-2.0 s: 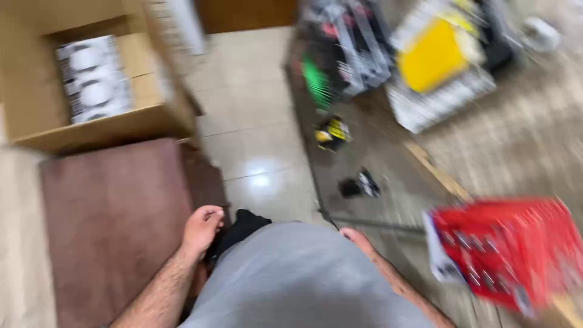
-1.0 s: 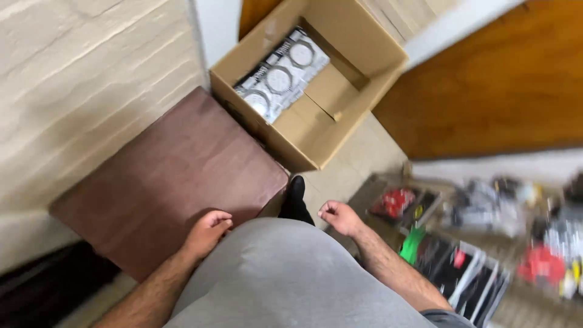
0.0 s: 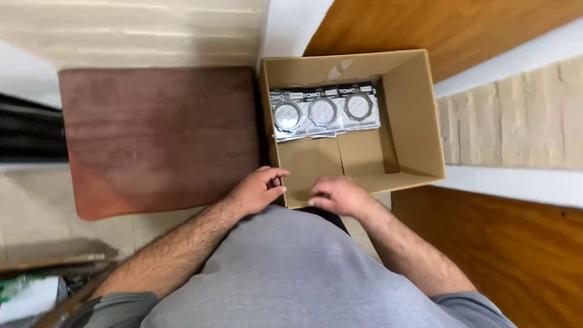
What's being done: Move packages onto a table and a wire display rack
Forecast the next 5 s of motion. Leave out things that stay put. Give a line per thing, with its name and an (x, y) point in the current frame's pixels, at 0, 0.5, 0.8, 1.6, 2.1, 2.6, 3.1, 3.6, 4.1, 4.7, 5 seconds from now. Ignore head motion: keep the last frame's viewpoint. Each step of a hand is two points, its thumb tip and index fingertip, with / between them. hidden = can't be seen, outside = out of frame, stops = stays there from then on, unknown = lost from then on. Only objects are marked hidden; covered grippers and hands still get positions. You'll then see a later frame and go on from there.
TOWO clutch plate package: (286, 115) (280, 115) (293, 130) (230, 147) (224, 97) (220, 107) (226, 97) stops
TOWO small clutch plate package: hidden hidden (289, 117) (289, 117) (289, 117) (289, 117) (289, 117) (280, 117) (316, 142) (251, 163) (230, 163)
left hand: (284, 189)/(287, 176) (292, 188)/(287, 172) (308, 186)/(290, 166) (210, 169)/(211, 163) (207, 109)/(206, 106) (203, 120)/(200, 117) (224, 133)/(214, 128) (302, 189)/(302, 179) (303, 170)/(287, 158) (237, 175)/(230, 165) (219, 169)/(216, 164)
right hand: (310, 202)/(311, 197) (286, 136)/(286, 129) (302, 151)/(303, 148) (341, 197)/(339, 186) (357, 211)/(353, 206) (346, 198)/(344, 192) (322, 163)/(320, 158) (291, 138)/(284, 129) (328, 171)/(322, 155) (332, 195)/(331, 179) (342, 199)/(342, 190)

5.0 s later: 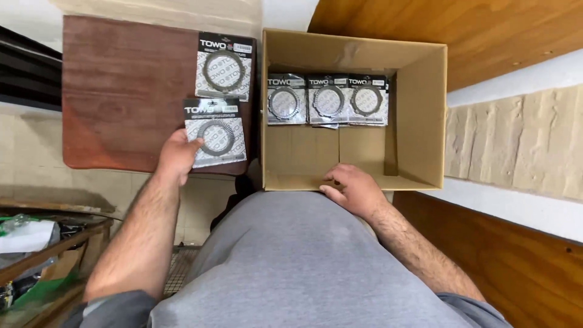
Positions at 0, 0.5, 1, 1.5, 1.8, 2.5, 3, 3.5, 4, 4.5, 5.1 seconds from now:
TOWO clutch plate package: (328, 100) (328, 100) (327, 100) (326, 113) (307, 139) (222, 70) (222, 65) stops
TOWO clutch plate package: (367, 100) (367, 100) (367, 100) (367, 100) (367, 100) (367, 100) (367, 100) (367, 100) (366, 96) (356, 105) (296, 138)
left hand: (203, 137)/(201, 132) (206, 138)/(192, 129) (247, 177)/(243, 165) (269, 175)/(267, 164) (272, 166)/(270, 152) (203, 83)/(204, 78) (206, 81)/(204, 82) (233, 162)/(232, 155) (259, 157)/(258, 153) (303, 163)/(303, 158) (277, 150)/(277, 141)
right hand: (323, 189)/(325, 180) (341, 166)/(339, 155) (331, 122)/(327, 109) (326, 133)/(329, 128) (313, 175)/(310, 165) (314, 191)/(312, 184) (321, 191)/(319, 185) (326, 180)/(326, 172) (360, 121)/(357, 114) (354, 121)/(355, 116) (303, 174)/(297, 165)

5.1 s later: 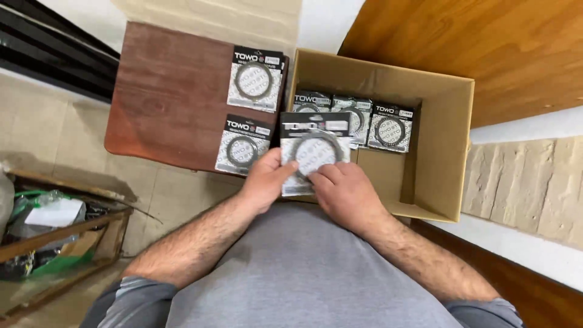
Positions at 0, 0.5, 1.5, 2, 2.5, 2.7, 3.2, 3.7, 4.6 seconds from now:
TOWO clutch plate package: (315, 153) (251, 89) (260, 76) stops
TOWO clutch plate package: (390, 128) (390, 128) (390, 128) (388, 127) (380, 131) (372, 144) (255, 155) (189, 103) (202, 67)
left hand: (297, 162)/(297, 154) (241, 93)/(242, 92) (251, 110)/(254, 90) (308, 176)/(309, 168) (310, 184)/(311, 175) (315, 182)/(316, 170) (245, 172)/(238, 156) (182, 102)/(174, 95) (240, 135)/(240, 132)
right hand: (318, 188)/(314, 178) (323, 212)/(324, 206) (350, 198)/(352, 194) (380, 144)/(384, 138) (387, 143)/(387, 144) (381, 170)/(381, 164) (289, 207)/(294, 200) (305, 217)/(304, 218) (365, 176)/(369, 176)

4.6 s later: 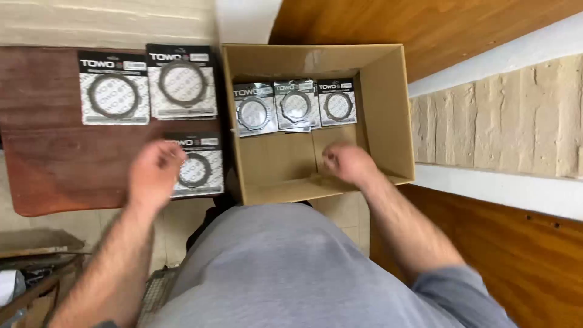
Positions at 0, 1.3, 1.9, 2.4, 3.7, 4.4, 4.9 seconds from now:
TOWO clutch plate package: (296, 105) (286, 155) (106, 124) (108, 95) (107, 77) stops
TOWO small clutch plate package: hidden (292, 108) (292, 108) (292, 108) (288, 109) (311, 110) (208, 165)
left hand: (183, 155)/(182, 152) (273, 181)/(271, 170) (82, 135)/(74, 132) (128, 127)/(96, 107) (263, 189)/(258, 174) (280, 172)/(266, 154) (201, 186)/(188, 175)
right hand: (325, 161)/(329, 159) (297, 189)/(296, 185) (270, 216)/(269, 211) (274, 229)/(273, 225) (298, 125)/(305, 124) (330, 136)/(328, 136) (315, 188)/(308, 177)

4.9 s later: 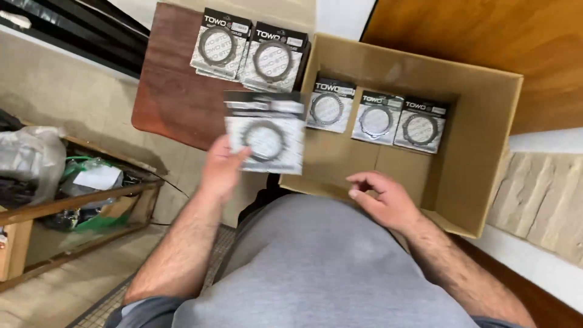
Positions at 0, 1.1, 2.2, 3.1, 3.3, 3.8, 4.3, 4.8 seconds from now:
TOWO clutch plate package: (421, 126) (420, 123) (329, 148) (235, 48) (238, 48) (220, 44) stops
TOWO clutch plate package: hidden hidden (419, 122) (419, 122) (419, 122) (419, 122) (421, 121) (415, 144)
left hand: (252, 150)/(245, 137) (250, 143)/(248, 133) (313, 164)/(316, 150) (219, 48)/(212, 46) (217, 50)/(207, 49) (208, 48)/(198, 50) (294, 177)/(296, 164) (301, 172)/(303, 158)
right hand: (352, 193)/(349, 180) (400, 147)/(403, 141) (326, 183)/(332, 180) (285, 196)/(286, 192) (286, 194)/(285, 193) (339, 179)/(345, 172) (406, 137)/(413, 132) (403, 151)/(411, 151)

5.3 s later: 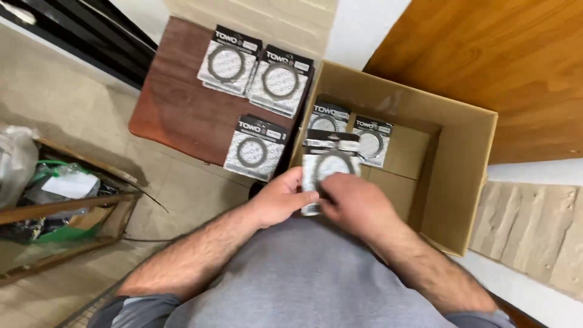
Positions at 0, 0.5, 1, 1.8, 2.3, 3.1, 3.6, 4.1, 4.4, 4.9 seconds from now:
TOWO clutch plate package: (331, 171) (204, 122) (170, 56) (182, 48) (182, 48) (182, 48) (182, 48) hidden hidden hidden
TOWO clutch plate package: (327, 119) (327, 119) (327, 119) (327, 119) (326, 123) (295, 144) (157, 78) (185, 54) (184, 49) (189, 41)
left hand: (317, 195)/(321, 175) (197, 130)/(193, 123) (164, 58)/(165, 53) (249, 150)/(256, 142) (252, 191)/(257, 183) (285, 171)/(286, 160) (153, 96)/(148, 89) (177, 64)/(170, 67) (173, 63)/(158, 56) (268, 164)/(271, 156)
right hand: (320, 204)/(326, 195) (278, 201)/(276, 191) (278, 208)/(276, 205) (334, 169)/(337, 165) (328, 149)/(327, 144) (299, 189)/(296, 181) (288, 193)/(290, 189) (282, 195)/(284, 192) (300, 195)/(303, 192) (335, 156)/(334, 151)

